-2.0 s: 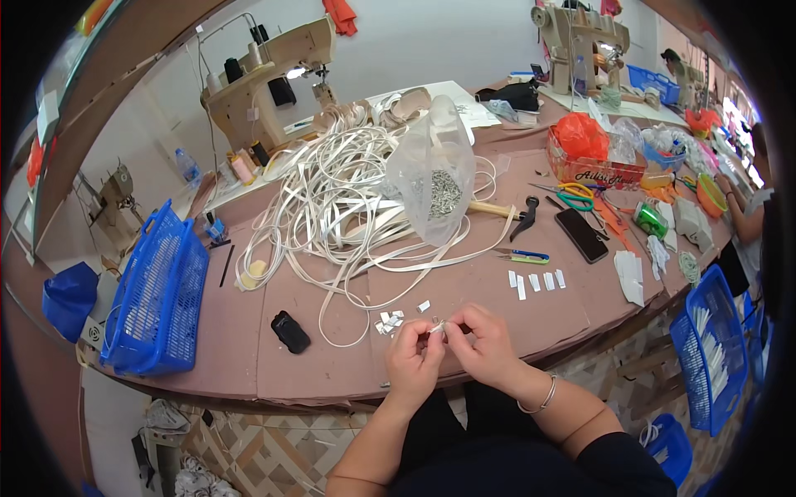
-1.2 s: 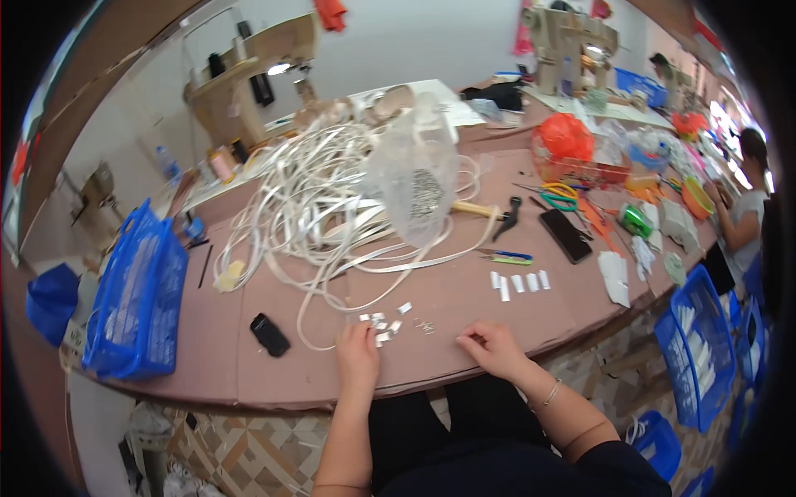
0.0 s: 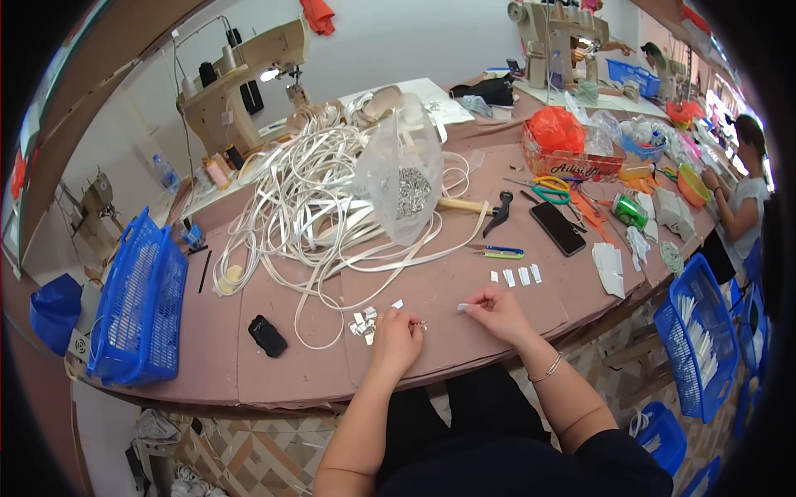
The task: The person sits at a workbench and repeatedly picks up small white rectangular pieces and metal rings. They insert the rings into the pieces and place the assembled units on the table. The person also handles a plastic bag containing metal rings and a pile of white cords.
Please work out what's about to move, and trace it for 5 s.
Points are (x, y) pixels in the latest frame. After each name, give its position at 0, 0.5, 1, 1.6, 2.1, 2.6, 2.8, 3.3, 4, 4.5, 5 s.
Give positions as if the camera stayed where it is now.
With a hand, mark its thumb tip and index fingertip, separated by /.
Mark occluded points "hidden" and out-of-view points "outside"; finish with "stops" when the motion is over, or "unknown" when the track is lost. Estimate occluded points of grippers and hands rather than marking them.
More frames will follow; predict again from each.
small white strap piece: (464, 307) (433, 306) (433, 316) (426, 327) (438, 326) (422, 323) (423, 320) (424, 321) (416, 328) stops
small metal ring: (423, 327) (424, 302) (424, 311) (425, 325) (423, 322) (422, 319) (421, 318) (421, 318) hidden hidden hidden
left hand: (415, 327)/(414, 323) (422, 306)/(417, 300) (425, 319)/(419, 309) (420, 329)/(420, 320) (422, 330)/(425, 322) (414, 325)/(413, 310) (413, 325)/(411, 310) (417, 323)/(418, 313) (407, 334)/(406, 326) stops
right hand: (468, 307)/(469, 304) (433, 307)/(438, 302) (433, 315)/(439, 308) (432, 324)/(430, 318) (436, 325)/(438, 311) (433, 324)/(432, 317) (432, 322)/(430, 315) (430, 320)/(430, 314) (422, 328)/(424, 324) stops

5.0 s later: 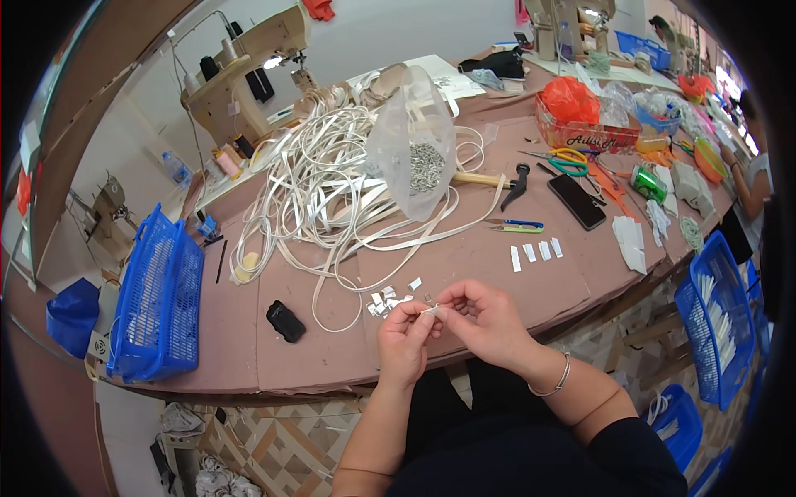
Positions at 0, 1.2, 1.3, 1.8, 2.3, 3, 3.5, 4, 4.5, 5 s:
small white strap piece: (432, 311) (426, 297) (423, 299) (393, 315) hidden hidden hidden hidden hidden hidden
small white strap piece: (515, 258) (515, 258) (515, 258) (515, 258) (513, 261) (456, 298) (452, 305) (454, 308) (461, 308) (458, 303)
left hand: (427, 315)/(427, 308) (419, 303)/(426, 302) (419, 304)/(427, 304) (391, 317)/(398, 331) (420, 302)/(424, 294) (439, 294)/(442, 285) (450, 311)/(450, 295) stops
right hand: (443, 313)/(442, 306) (454, 302)/(449, 301) (450, 304)/(445, 302) (484, 302)/(485, 298) (515, 262)/(511, 255) (452, 300)/(453, 295) (458, 302)/(459, 299) (462, 305)/(458, 302) (460, 310)/(460, 300) (459, 305)/(459, 293)

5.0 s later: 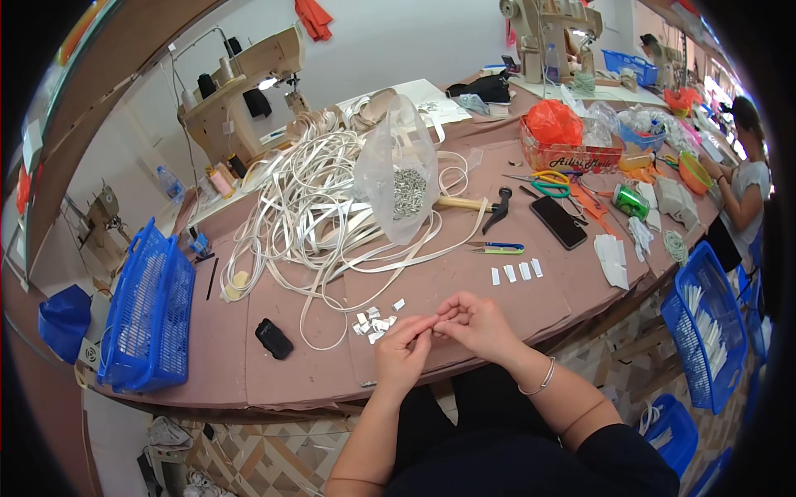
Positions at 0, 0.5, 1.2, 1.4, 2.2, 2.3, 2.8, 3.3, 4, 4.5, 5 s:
small white strap piece: (438, 322) (430, 320) (428, 317) (428, 317) (425, 324) (425, 325) (419, 333) (416, 332) (423, 327) (420, 333) (407, 326)
left hand: (426, 329)/(431, 319) (425, 327)/(422, 316) (421, 322)/(420, 309) (421, 322)/(422, 311) (423, 332)/(416, 317) (423, 333)/(415, 316) (421, 335)/(409, 317) (422, 335)/(420, 326) (420, 335)/(415, 321) (421, 334)/(420, 331) (407, 328)/(408, 329)
right hand: (440, 325)/(441, 313) (436, 321)/(438, 309) (431, 317)/(434, 305) (433, 317)/(437, 306) (436, 322)/(438, 311) (436, 323)/(438, 312) (432, 332)/(435, 322) (433, 330)/(435, 320) (440, 319)/(434, 313) (435, 328)/(429, 320) (429, 328)/(424, 315)

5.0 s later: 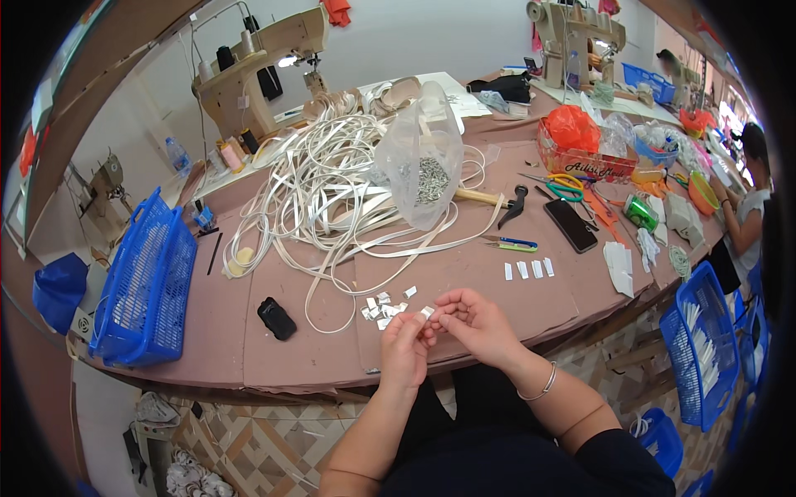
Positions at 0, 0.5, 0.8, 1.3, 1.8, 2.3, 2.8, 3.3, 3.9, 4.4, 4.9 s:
small white strap piece: (507, 271) (507, 271) (507, 271) (507, 271) (507, 271) (505, 272) (503, 272) (479, 290) (465, 317) (466, 320) (466, 312)
small metal ring: (434, 313) (434, 313) (434, 313) (434, 313) (434, 313) (434, 313) (434, 313) (438, 304) (455, 314) hidden hidden
left hand: (419, 315)/(420, 316) (423, 317)/(426, 320) (433, 322)/(434, 319) (417, 321)/(419, 319) (424, 326)/(426, 324) (389, 318)/(387, 317) (401, 311)/(401, 304) (437, 309)/(435, 304) (451, 324)/(448, 315) (461, 321)/(463, 310) (425, 306)/(422, 290)
right hand: (443, 317)/(439, 303) (441, 310)/(438, 301) (442, 315)/(441, 306) (447, 313)/(441, 302) (439, 321)/(438, 312) (502, 279)/(498, 270) (510, 271)/(509, 267) (478, 294)/(479, 292) (460, 315)/(466, 313) (471, 313)/(470, 313) (471, 312)/(471, 307)

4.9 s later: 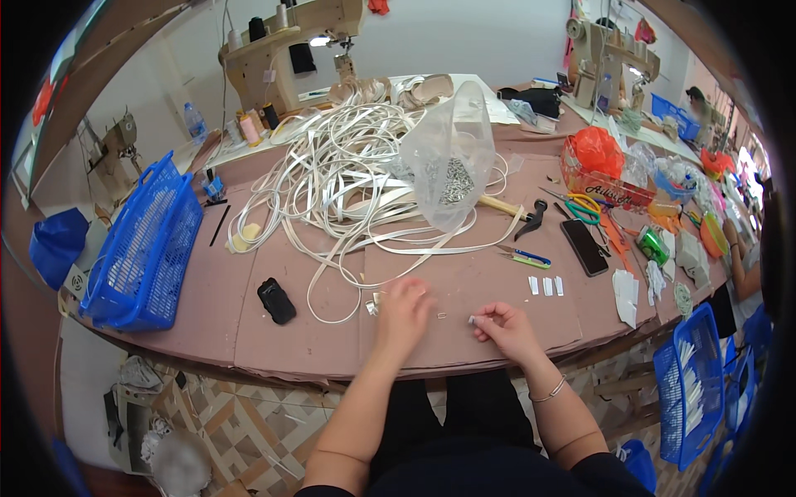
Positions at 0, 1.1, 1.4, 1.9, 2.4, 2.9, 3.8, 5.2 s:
small white strap piece: (473, 319) hidden hidden (483, 304) (480, 304) (474, 312) (467, 315) (469, 299)
small white strap piece: hidden (443, 306) (443, 316) (404, 308) hidden hidden hidden hidden
left hand: (432, 308)/(430, 291) (438, 308)/(442, 303) (435, 315)/(437, 312) (396, 310)/(399, 303) (468, 307)/(468, 300) (464, 313)/(471, 304) (466, 323)/(469, 307) (454, 297)/(460, 290)
right hand: (478, 320)/(477, 315) (453, 302)/(448, 300) (454, 311)/(450, 309) (500, 290)/(499, 283) (487, 310)/(487, 304) (480, 309)/(479, 301) (478, 313)/(478, 306) (476, 301)/(482, 288)

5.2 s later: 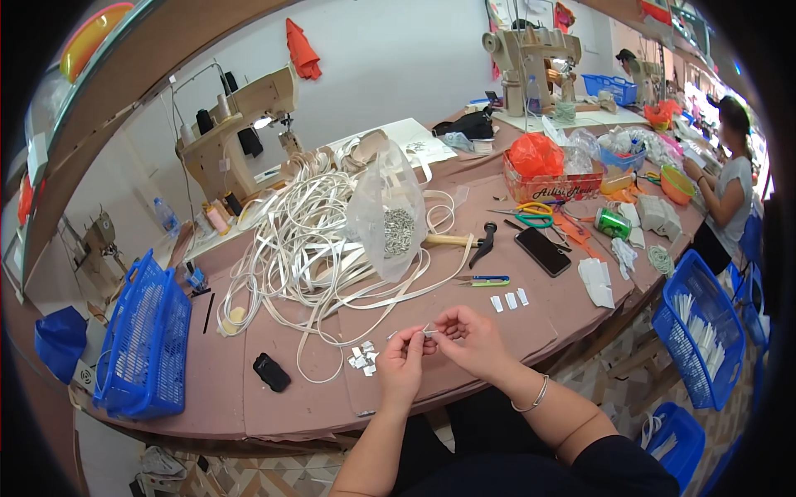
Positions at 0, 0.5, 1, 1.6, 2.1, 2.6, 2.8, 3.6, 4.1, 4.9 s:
small white strap piece: (430, 333) (434, 336) (433, 339) (431, 342) (431, 341) (430, 342) (427, 345) (426, 341) (430, 348) (380, 354)
left hand: (419, 334)/(424, 327) (422, 339)/(429, 333) (424, 344)/(427, 337) (429, 347)/(428, 340) (428, 346)/(430, 340) (430, 348)/(430, 341) (429, 349)/(429, 343) (420, 349)/(417, 335) (432, 353)/(430, 340) (381, 357)/(378, 350)
right hand: (438, 333)/(440, 320) (439, 335)/(443, 322) (438, 337)/(441, 326) (437, 343)/(442, 330) (437, 341)/(445, 333) (437, 342)/(445, 337) (438, 345)/(447, 338) (445, 337)/(442, 327) (441, 343)/(439, 345) (501, 306)/(501, 302)

